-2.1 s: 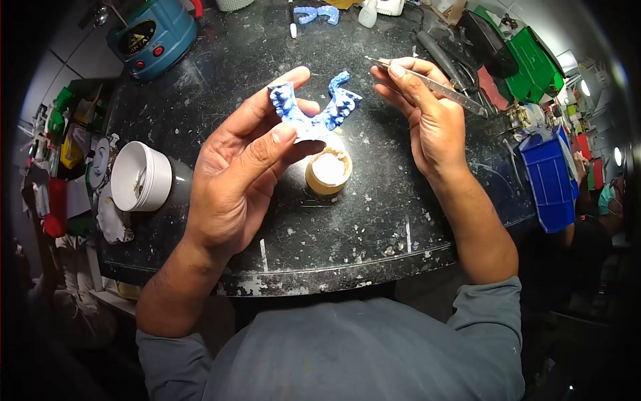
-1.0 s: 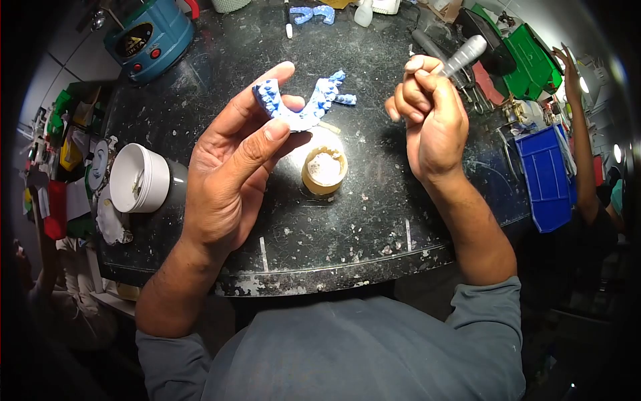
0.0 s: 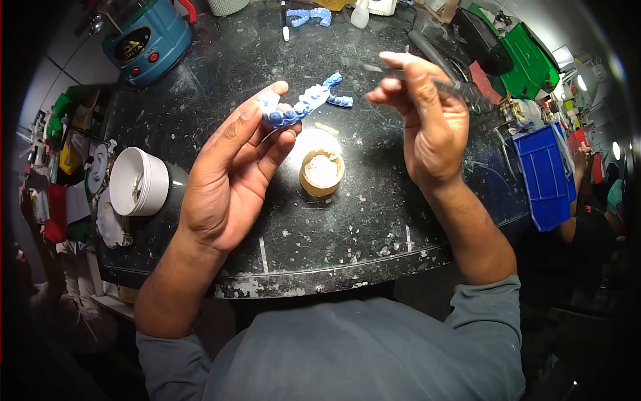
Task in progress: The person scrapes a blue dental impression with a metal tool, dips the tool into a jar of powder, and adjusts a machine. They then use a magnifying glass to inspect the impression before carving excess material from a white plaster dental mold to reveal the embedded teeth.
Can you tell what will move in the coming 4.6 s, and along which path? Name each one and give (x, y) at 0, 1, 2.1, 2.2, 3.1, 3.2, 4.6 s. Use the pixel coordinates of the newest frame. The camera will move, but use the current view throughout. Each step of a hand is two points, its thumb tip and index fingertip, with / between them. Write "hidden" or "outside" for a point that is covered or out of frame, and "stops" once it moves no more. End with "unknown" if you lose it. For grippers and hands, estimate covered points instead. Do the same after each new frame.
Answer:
large blue dental arch model: (290, 112) (280, 110) (251, 148) (247, 146) (236, 117) (237, 113) (65, 249)
metal scalpel: (426, 80) (388, 151) (387, 116) (387, 116) (430, 64) (429, 77) hidden
left hand: (237, 108)/(274, 88) (238, 113)/(272, 87) (215, 133)/(265, 122) (211, 132)/(261, 119) (214, 104)/(253, 88) (217, 99)/(252, 75) (44, 247)/(46, 222)
right hand: (418, 67)/(386, 59) (346, 138)/(352, 115) (337, 131)/(336, 129) (340, 129)/(338, 126) (394, 60)/(376, 72) (389, 65)/(368, 70) (215, 90)/(239, 75)

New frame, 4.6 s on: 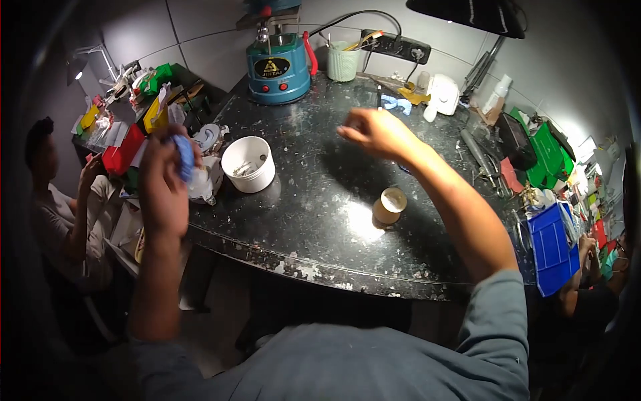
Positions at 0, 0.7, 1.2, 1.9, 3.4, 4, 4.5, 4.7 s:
large blue dental arch model: (184, 157) (242, 88) (280, 58) (360, 12) (248, 87) (274, 63) (276, 68) (277, 63)
small blue dental arch model: (405, 168) (405, 168) (405, 168) (405, 168) (391, 158) (298, 59) (297, 67) (297, 68)
teal vacuum forming machine: (278, 60) (277, 57) (297, 75) (296, 62) (285, 40) stops
left hand: (167, 139)/(180, 128) (246, 75)/(248, 81) (248, 95)/(259, 89) (363, 13)/outside (237, 75)/(249, 83) (265, 56)/(263, 65) (266, 76)/(277, 57) (269, 68)/(280, 52)
right hand: (339, 131)/(352, 129) (302, 45)/(303, 49) (324, 78)/(321, 85) (298, 122)/(315, 128) (393, 151)/(396, 157) (305, 68)/(323, 60) (287, 82)/(308, 60) (280, 84)/(308, 64)

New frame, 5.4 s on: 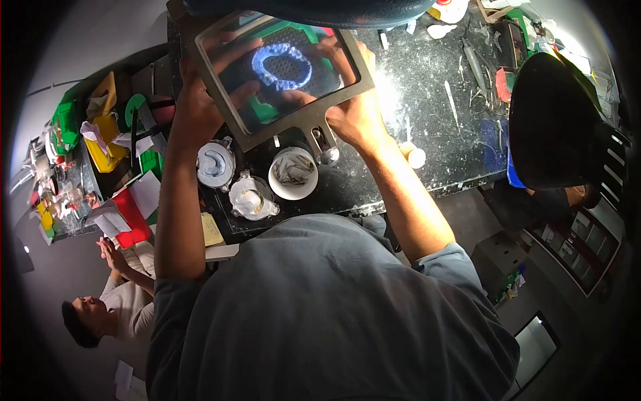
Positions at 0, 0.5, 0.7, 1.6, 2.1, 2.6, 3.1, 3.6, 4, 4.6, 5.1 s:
teal vacuum forming machine: (282, 60) (282, 60) (282, 60) (282, 60) (283, 49) (285, 44) (275, 69) (280, 52) (282, 46) (283, 48) (262, 30)
left hand: (259, 86)/(258, 43) (258, 87)/(254, 46) (259, 87)/(254, 46) (260, 87)/(255, 46) (238, 86)/(239, 45) (200, 95)/(198, 68) (310, 108)/(225, 83) (321, 110)/(231, 87) (310, 105)/(231, 84) (284, 107)/(228, 73) (231, 58)/(227, 41)

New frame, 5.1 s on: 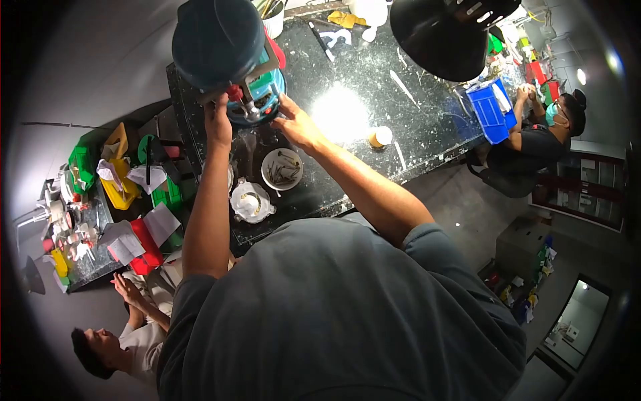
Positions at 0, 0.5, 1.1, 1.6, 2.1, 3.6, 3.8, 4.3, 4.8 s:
metal scalpel: (403, 87) (403, 87) (403, 87) hidden hidden (429, 157) (424, 163) (405, 208) (405, 209)
small yellow jar of powder: (380, 137) (378, 127) (376, 115) (353, 57) (350, 50) (350, 50) hidden hidden hidden
white plastic tub: (282, 168) (282, 168) (287, 166) (325, 67) (315, 67) (315, 67) (315, 67) hidden hidden
teal vacuum forming machine: (238, 70) (226, 73) stops
white plaster dental mold in flask: (250, 203) (250, 203) (250, 203) (250, 202) (249, 202) (365, 173) stops
left hand: (219, 89)/(214, 82) (178, 191)/(180, 175) (299, 181)/(281, 136) (336, 83)/(318, 44) (264, 167)/(247, 157) (374, 191)/(353, 162) (373, 197)/(355, 164) (378, 201)/(369, 166) (373, 197)/(373, 168)
right hand: (274, 119)/(281, 88) (367, 115)/(378, 93) (365, 119)/(378, 101) (350, 50)/(361, 32) (397, 90)/(403, 77) (431, 147)/(427, 141) (417, 154)/(413, 145) (388, 202)/(390, 199) (386, 198)/(387, 197)

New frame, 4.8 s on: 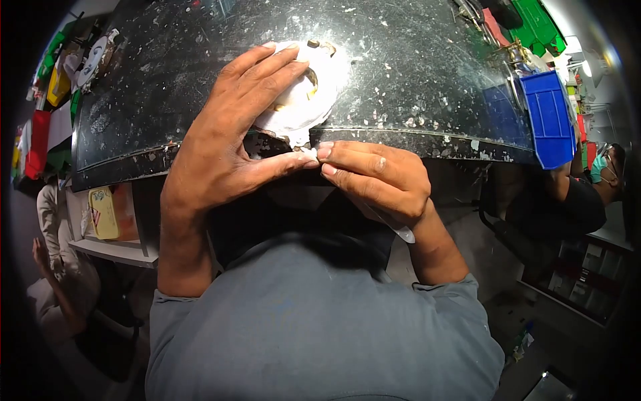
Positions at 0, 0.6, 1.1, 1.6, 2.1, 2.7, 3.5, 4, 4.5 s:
metal scalpel: (366, 203) (383, 196) (379, 198) (379, 194) (379, 200) (385, 195) (398, 194) (399, 194) (414, 197)
white plaster dental mold in flask: (292, 92) (297, 95) (299, 94) (299, 97) (300, 98) (300, 100) (305, 109) (303, 109) (299, 125)
left hand: (297, 158)/(307, 63) (303, 155)/(313, 70) (299, 152)/(311, 72) (293, 153)/(312, 73) (291, 148)/(313, 82) (288, 152)/(312, 89) (301, 143)/(334, 66) (309, 142)/(331, 65) (308, 162)/(340, 97)
right hand: (328, 171)/(329, 166) (333, 165)/(339, 161) (333, 170)/(334, 166) (331, 165)/(332, 159) (331, 165)/(333, 159) (344, 160)/(346, 155) (345, 163)/(346, 158) (348, 162)/(349, 155) (361, 162)/(368, 157)

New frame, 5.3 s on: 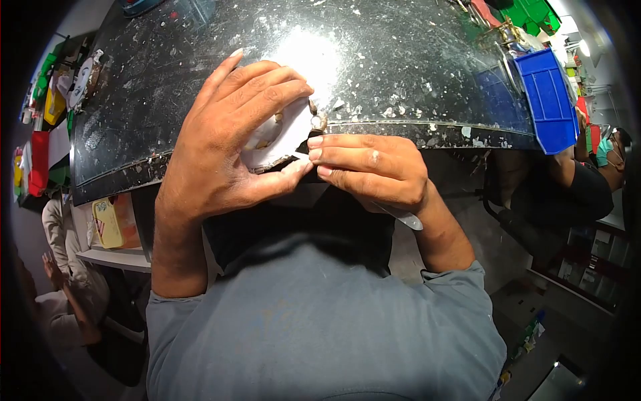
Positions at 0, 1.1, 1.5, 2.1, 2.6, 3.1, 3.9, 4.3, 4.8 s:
metal scalpel: (369, 198) (367, 187) (372, 198) (400, 203) (377, 200) (337, 221) (361, 239) (365, 244) (352, 234)
white plaster dental mold in flask: (275, 128) (274, 126) (273, 122) (258, 121) (251, 126) (249, 138) stops
left hand: (286, 158)/(310, 89) (280, 150)/(305, 80) (287, 141)/(305, 85) (277, 154)/(293, 88) (267, 158)/(278, 66) (257, 178)/(280, 83) (252, 174)/(279, 84) (255, 173)/(279, 86) (258, 173)/(282, 90)
right hand: (324, 174)/(326, 170) (326, 161)/(326, 157) (330, 164)/(329, 157) (344, 161)/(352, 156) (322, 167)/(330, 161) (290, 195)/(290, 193) (291, 196)/(292, 191) (292, 198)/(300, 193) (298, 206)/(295, 194)

